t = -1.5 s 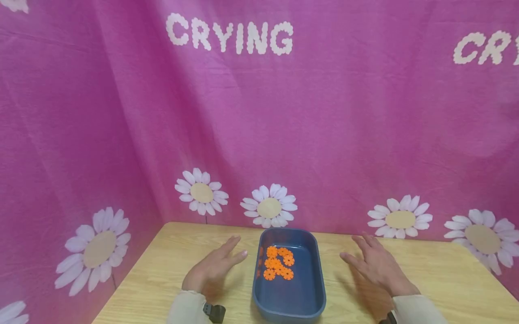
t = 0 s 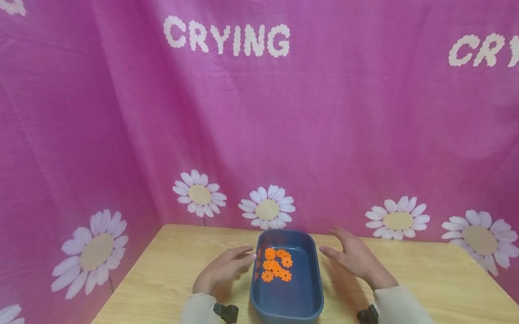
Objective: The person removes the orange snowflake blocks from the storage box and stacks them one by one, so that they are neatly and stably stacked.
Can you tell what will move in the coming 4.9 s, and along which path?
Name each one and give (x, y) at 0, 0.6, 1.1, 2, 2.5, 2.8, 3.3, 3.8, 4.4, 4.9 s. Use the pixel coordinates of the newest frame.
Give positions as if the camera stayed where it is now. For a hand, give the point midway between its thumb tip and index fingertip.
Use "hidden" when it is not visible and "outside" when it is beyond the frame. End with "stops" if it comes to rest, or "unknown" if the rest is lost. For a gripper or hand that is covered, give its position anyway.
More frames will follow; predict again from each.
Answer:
left hand: (257, 248) (262, 254) (262, 259) (262, 260) stops
right hand: (323, 234) (312, 235) (301, 235) (283, 239) (277, 241) (273, 246) (272, 252) (273, 260) stops

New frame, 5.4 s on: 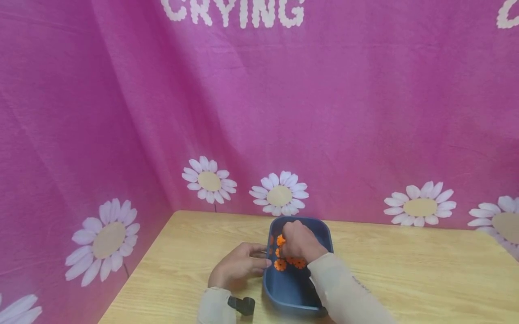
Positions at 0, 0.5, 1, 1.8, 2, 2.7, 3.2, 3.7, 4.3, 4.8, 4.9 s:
orange snowflake block: hidden (290, 245) (300, 237) (320, 236) (326, 236) (348, 243) (354, 249) (356, 259) (358, 261) stops
right hand: (287, 246) (291, 238) (298, 232) (320, 232) (325, 232) (347, 239) (353, 245) (357, 257) (358, 262) (355, 260) (355, 256)

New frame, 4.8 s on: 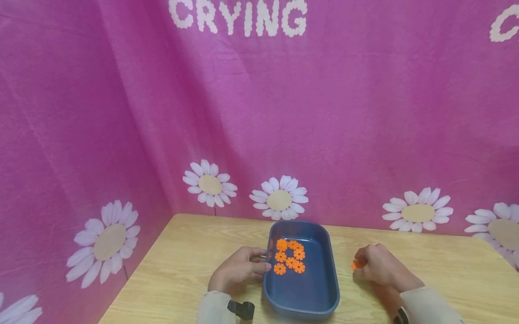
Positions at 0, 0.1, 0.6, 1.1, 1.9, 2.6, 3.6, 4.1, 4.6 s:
right hand: (354, 265) (354, 260) (351, 247) (343, 240) (317, 229) (305, 232) (297, 252) (297, 257) (296, 258)

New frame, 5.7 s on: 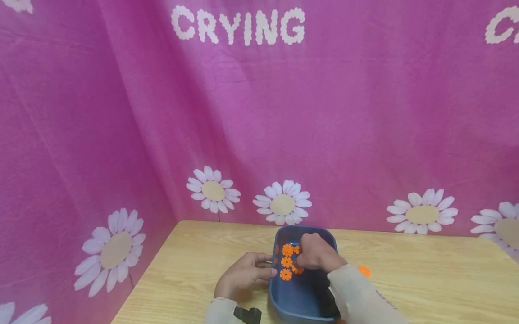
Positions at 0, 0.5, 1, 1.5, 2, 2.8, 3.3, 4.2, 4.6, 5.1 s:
orange snowflake block: (302, 265) (300, 258) (304, 254) (310, 249) (324, 244) (345, 243) (357, 249) (362, 266) stops
right hand: (300, 256) (299, 255) (303, 251) (310, 246) (323, 241) (344, 241) (355, 247) (362, 262) (361, 266) (361, 267)

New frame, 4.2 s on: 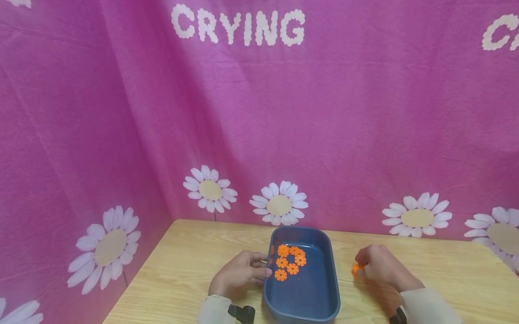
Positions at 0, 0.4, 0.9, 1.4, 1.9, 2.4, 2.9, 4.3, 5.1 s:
right hand: (357, 264) (356, 267) (355, 268) (355, 258) (346, 247) (337, 241) (332, 237) (302, 239) (288, 250)

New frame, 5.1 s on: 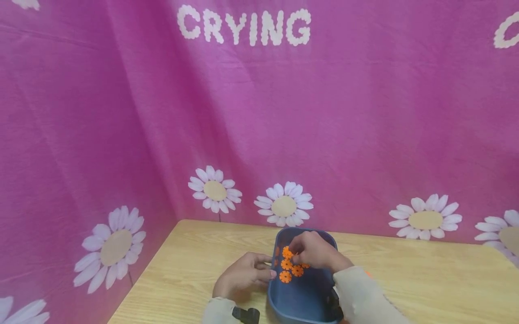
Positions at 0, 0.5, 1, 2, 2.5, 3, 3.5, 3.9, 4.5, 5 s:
orange snowflake block: (285, 276) (285, 276) (285, 276) (285, 277) (285, 277) (284, 277) (283, 276) (284, 273) (289, 264) (296, 261)
right hand: (293, 252) (290, 261) (286, 270) (286, 272) (288, 275) (289, 276) (286, 274) (289, 272) (291, 263) (296, 260)

